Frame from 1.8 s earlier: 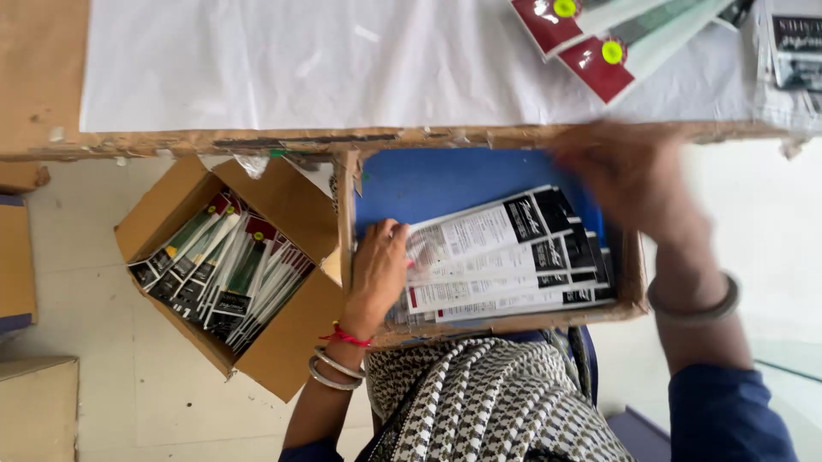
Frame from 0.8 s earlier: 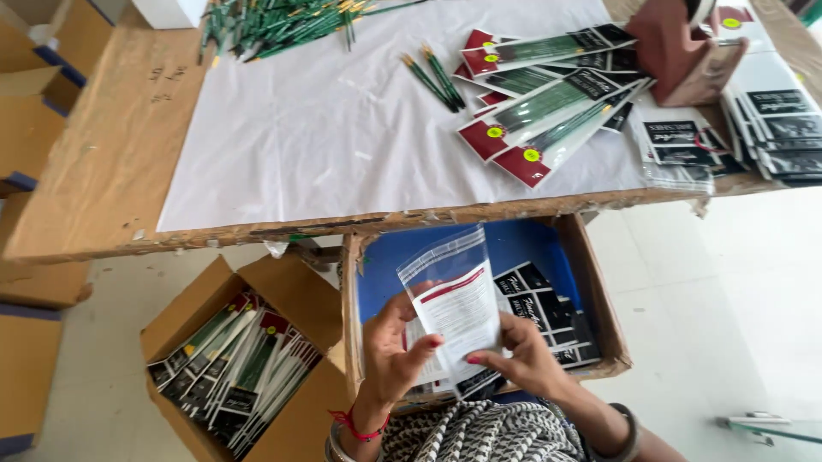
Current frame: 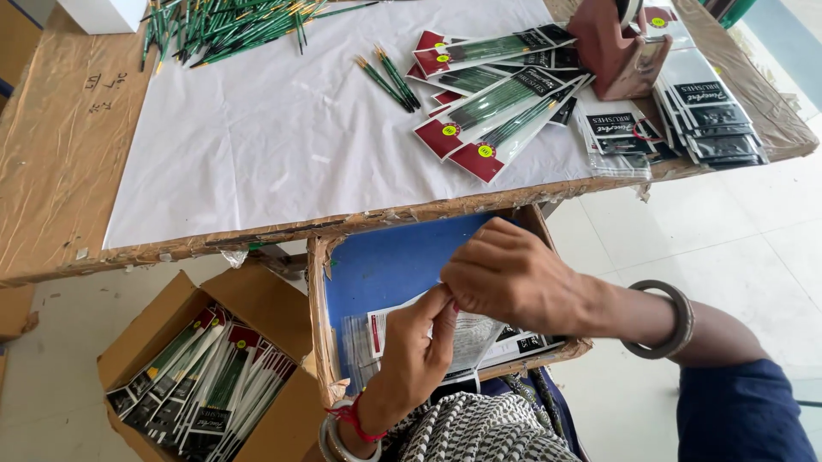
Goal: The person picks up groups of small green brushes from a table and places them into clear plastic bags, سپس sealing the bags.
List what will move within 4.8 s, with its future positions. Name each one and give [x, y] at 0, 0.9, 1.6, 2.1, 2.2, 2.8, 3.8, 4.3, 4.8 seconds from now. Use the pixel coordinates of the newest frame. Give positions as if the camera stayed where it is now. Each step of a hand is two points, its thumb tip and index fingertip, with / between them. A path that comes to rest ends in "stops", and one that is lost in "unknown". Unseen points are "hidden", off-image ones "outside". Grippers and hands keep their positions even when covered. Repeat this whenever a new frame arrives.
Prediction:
clear packet of green brushes: [465, 336] [454, 342] [450, 336] [504, 105] stops
clear packet of green brushes: [445, 330] [445, 330] [445, 330] [445, 330] [432, 329] [433, 324] [483, 326] [455, 334] [452, 343]
left hand: [455, 302]/[461, 296] [421, 314]/[423, 307] [406, 308]/[406, 302] [364, 330]/[371, 312] [360, 334]/[366, 316] [363, 324]/[309, 272] [460, 328]/[470, 305] [436, 309]/[442, 302] [411, 338]/[423, 331]
right hand: [460, 294]/[451, 268] [492, 292]/[491, 295] [474, 304]/[475, 282] [472, 251]/[466, 224] [441, 318]/[432, 291] [453, 347]/[445, 331] [609, 247]/[602, 242] [496, 301]/[491, 297] [497, 315]/[489, 319]

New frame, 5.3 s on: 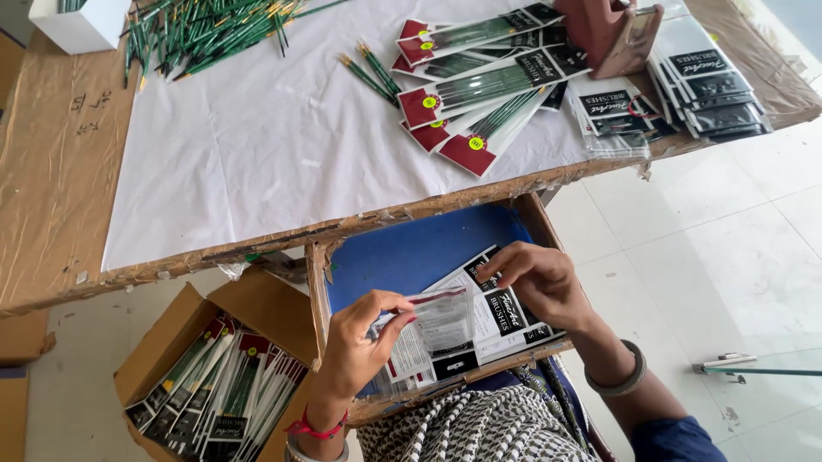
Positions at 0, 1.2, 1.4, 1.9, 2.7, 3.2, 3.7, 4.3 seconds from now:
clear packet of green brushes: [443, 327] [478, 45] stops
clear packet of green brushes: [462, 282] [394, 331] [459, 319] [464, 325] [461, 347] [459, 322] [457, 320] [575, 313]
left hand: [412, 317]/[405, 308] [419, 357]/[421, 355] [417, 362]/[358, 306] [440, 267]/[455, 255] [441, 296]/[437, 254] [424, 293]/[426, 287] [406, 312]/[418, 304] [390, 295]/[390, 290]
right hand: [496, 290]/[484, 290] [463, 353]/[449, 314] [477, 339]/[464, 321] [493, 263]/[501, 245] [630, 186]/[625, 180] [489, 277]/[486, 276] [496, 281]/[487, 289] [552, 295]/[543, 272]

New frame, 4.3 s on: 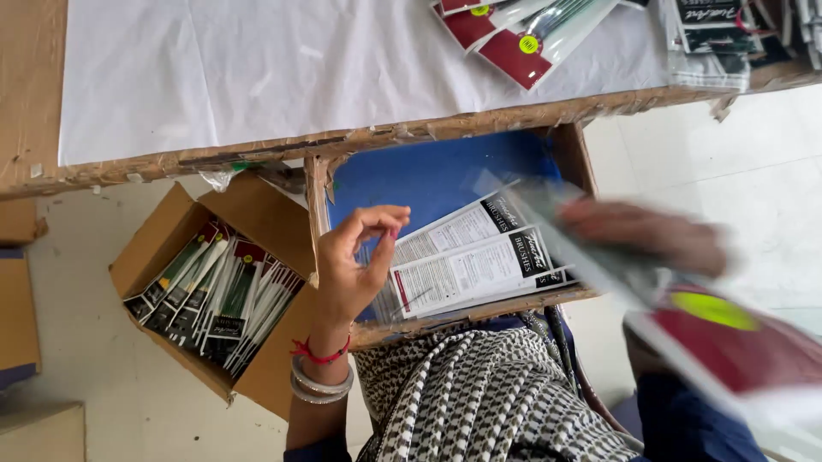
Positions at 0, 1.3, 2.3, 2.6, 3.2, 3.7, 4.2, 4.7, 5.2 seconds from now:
clear packet of green brushes: [642, 289] outside stops
clear packet of green brushes: [456, 232] [480, 253] [470, 300] [495, 293] [490, 306] [480, 289] [476, 290] [461, 285] [477, 287]
left hand: [399, 237]/[399, 231] [464, 271]/[463, 243] [456, 251]/[463, 229] [484, 268]/[495, 254] [485, 263]/[492, 249] [457, 271]/[470, 246] [454, 274]/[468, 251] [426, 264]/[426, 257] [419, 273]/[433, 266]
right hand: [592, 254]/[582, 225] [471, 275]/[467, 254] [477, 259]/[454, 227] [506, 231]/[505, 213] [490, 275]/[481, 237] [632, 140]/[634, 125] [514, 285]/[504, 253] [492, 232]/[486, 230] [507, 248]/[498, 252]

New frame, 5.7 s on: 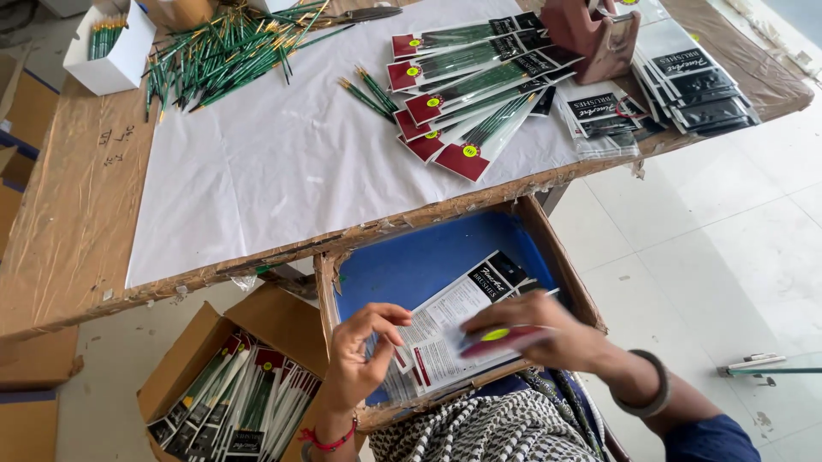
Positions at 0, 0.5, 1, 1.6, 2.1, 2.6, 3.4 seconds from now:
clear packet of green brushes: [503, 336] [493, 213] [482, 86] stops
clear packet of green brushes: [456, 302] [444, 320] [444, 311] [439, 323] [455, 343] [479, 313] [452, 336]
left hand: [398, 330]/[399, 334] [384, 352]/[385, 333] [394, 330]/[395, 319] [417, 300]/[426, 288] [448, 307]/[452, 299] [448, 317]/[456, 293] [412, 338]/[424, 333]
right hand: [490, 350]/[467, 325] [456, 335]/[446, 313] [448, 332]/[429, 297] [447, 322]/[450, 274] [449, 304]/[435, 284] [570, 246]/[550, 216] [493, 308]/[483, 316]

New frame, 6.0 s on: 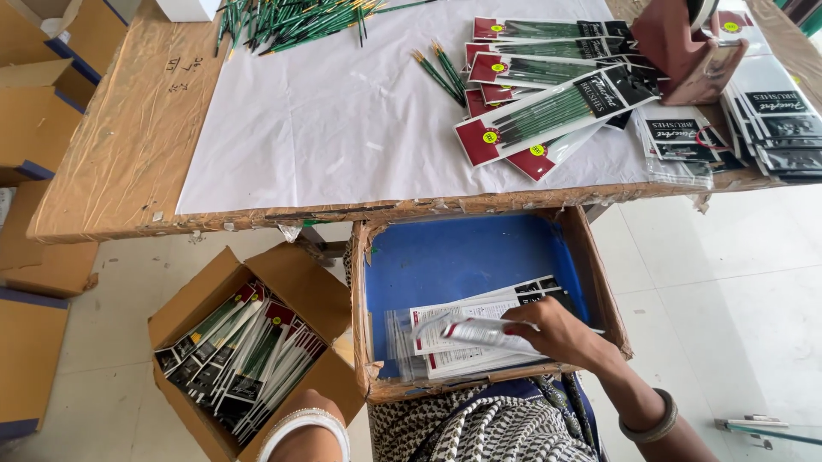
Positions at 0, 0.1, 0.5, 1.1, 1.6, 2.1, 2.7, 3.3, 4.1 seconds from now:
clear packet of green brushes: [491, 334] [510, 313] [513, 319] [520, 324] [548, 357] [550, 340] [545, 352] [536, 351] [556, 80]
clear packet of green brushes: [469, 317] [469, 317] [469, 317] hidden hidden hidden hidden hidden [492, 346]
right hand: [506, 336]/[496, 327] [524, 322]/[514, 313] [509, 331]/[508, 312] [552, 302]/[559, 282] [537, 316]/[535, 290] [638, 288]/[620, 262] [573, 312]/[573, 317] [587, 308]/[589, 306] [498, 336]/[496, 307]

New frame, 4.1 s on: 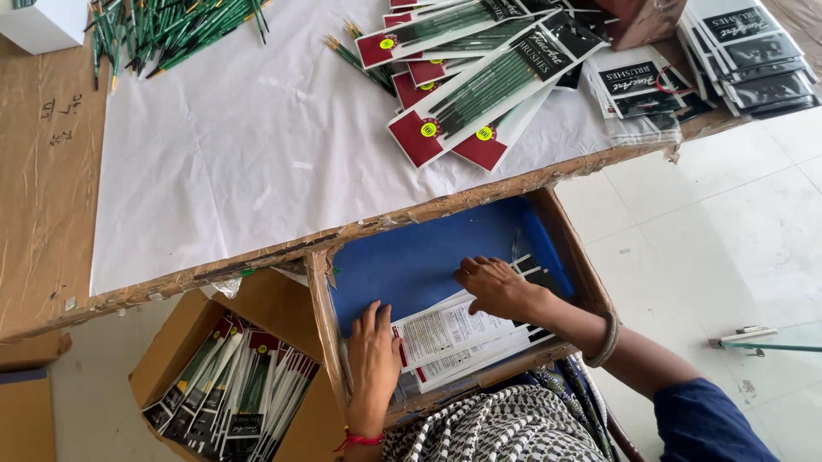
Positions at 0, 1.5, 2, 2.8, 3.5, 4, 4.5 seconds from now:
clear packet of green brushes: [465, 321] [467, 355] [472, 346] [466, 344] [456, 328] [488, 90] [497, 84]
left hand: [398, 341]/[383, 307] [456, 319]/[462, 307] [446, 339]/[456, 305] [424, 349]/[430, 346] [420, 329]/[413, 320] [376, 318]/[373, 306] [370, 318]/[369, 311]
right hand: [467, 312]/[460, 282] [467, 333]/[442, 303] [640, 202]/[634, 189] [497, 308]/[496, 316] [477, 315]/[469, 283] [492, 161]/[488, 124] [467, 334]/[451, 294]

